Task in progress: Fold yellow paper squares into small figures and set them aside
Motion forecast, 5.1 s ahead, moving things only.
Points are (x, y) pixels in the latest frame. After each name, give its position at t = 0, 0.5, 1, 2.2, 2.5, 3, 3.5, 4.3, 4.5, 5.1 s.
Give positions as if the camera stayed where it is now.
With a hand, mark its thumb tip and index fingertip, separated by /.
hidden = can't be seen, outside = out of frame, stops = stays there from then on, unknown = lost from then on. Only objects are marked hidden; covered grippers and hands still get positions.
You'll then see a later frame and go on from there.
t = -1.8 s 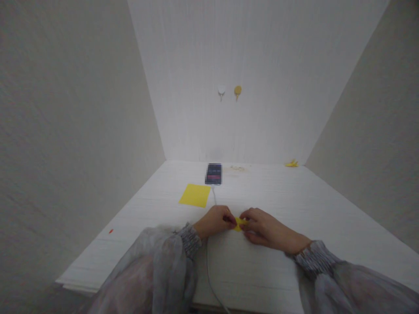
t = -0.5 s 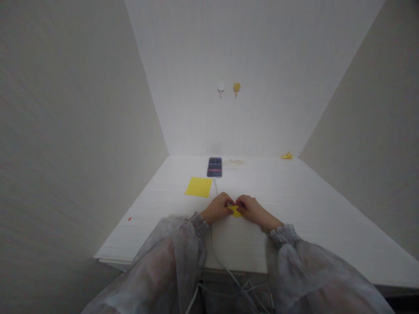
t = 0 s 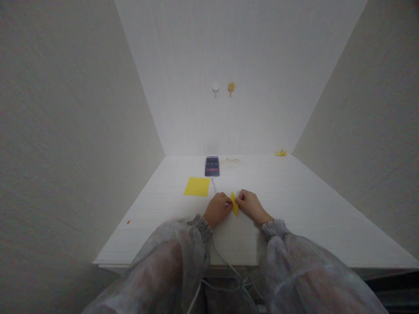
left hand: (232, 204)/(233, 205) (231, 207)/(235, 208) (231, 208)/(236, 207) (232, 208)/(234, 208) (232, 208)/(234, 208) (231, 207)/(233, 208) (230, 206)/(232, 209) (232, 214)/(232, 213) stops
right hand: (238, 199)/(239, 202) (235, 204)/(237, 206) (236, 211)/(234, 213) (237, 204)/(235, 207) (236, 204)/(235, 206) (235, 204)/(234, 206) (237, 205)/(236, 205) (239, 205)/(235, 206) (241, 206)/(237, 205) (244, 208)/(240, 207)

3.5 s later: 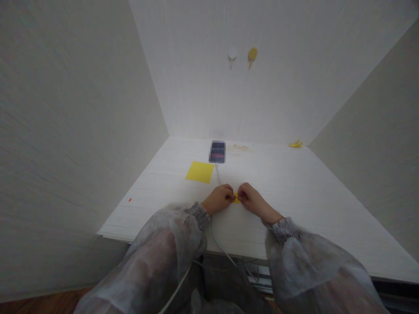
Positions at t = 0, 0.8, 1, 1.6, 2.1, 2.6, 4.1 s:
left hand: (234, 198)/(236, 202) (235, 207)/(236, 206) (237, 207)/(236, 207) (238, 209)/(236, 209) (237, 211)/(238, 209) (233, 216)/(233, 212) unknown
right hand: (242, 197)/(240, 197) (243, 198)/(240, 198) (246, 199)/(242, 198) (250, 201)/(244, 200) (242, 202)/(240, 203) stops

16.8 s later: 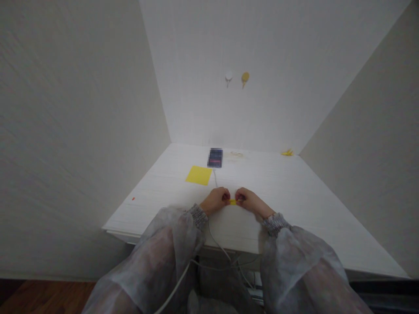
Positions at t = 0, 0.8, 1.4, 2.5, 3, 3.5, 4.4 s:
folded yellow paper: (233, 202) (231, 202) (231, 199) (233, 185) stops
left hand: (228, 202)/(230, 199) (229, 202)/(228, 198) (230, 202)/(233, 199) (232, 187)/(227, 180) (232, 189)/(230, 184) stops
right hand: (240, 203)/(236, 201) (236, 202)/(235, 201) (235, 201)/(234, 197) (235, 188)/(237, 184) (235, 190)/(236, 183) (235, 188)/(234, 187) (235, 190)/(234, 192)

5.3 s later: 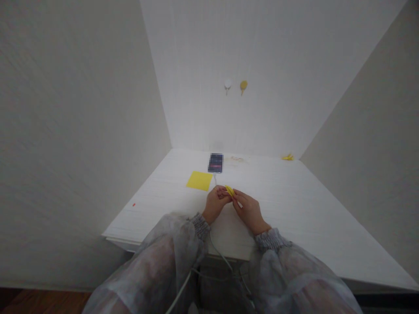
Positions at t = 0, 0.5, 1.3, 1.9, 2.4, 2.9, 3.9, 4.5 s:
folded yellow paper: (231, 193) (231, 192) (231, 195) (231, 198) (229, 196) (227, 196) stops
left hand: (233, 197)/(228, 191) (233, 198)/(227, 190) (231, 198)/(226, 190) (233, 198)/(232, 192) (233, 197)/(230, 196) (232, 197)/(230, 196) (229, 195)/(224, 200) (223, 187)/(224, 195)
right hand: (234, 200)/(229, 195) (235, 198)/(231, 196) (236, 197)/(232, 198) (235, 198)/(231, 200) (234, 199)/(230, 199) (231, 200)/(229, 199) (230, 202)/(231, 205) (229, 202)/(230, 204)

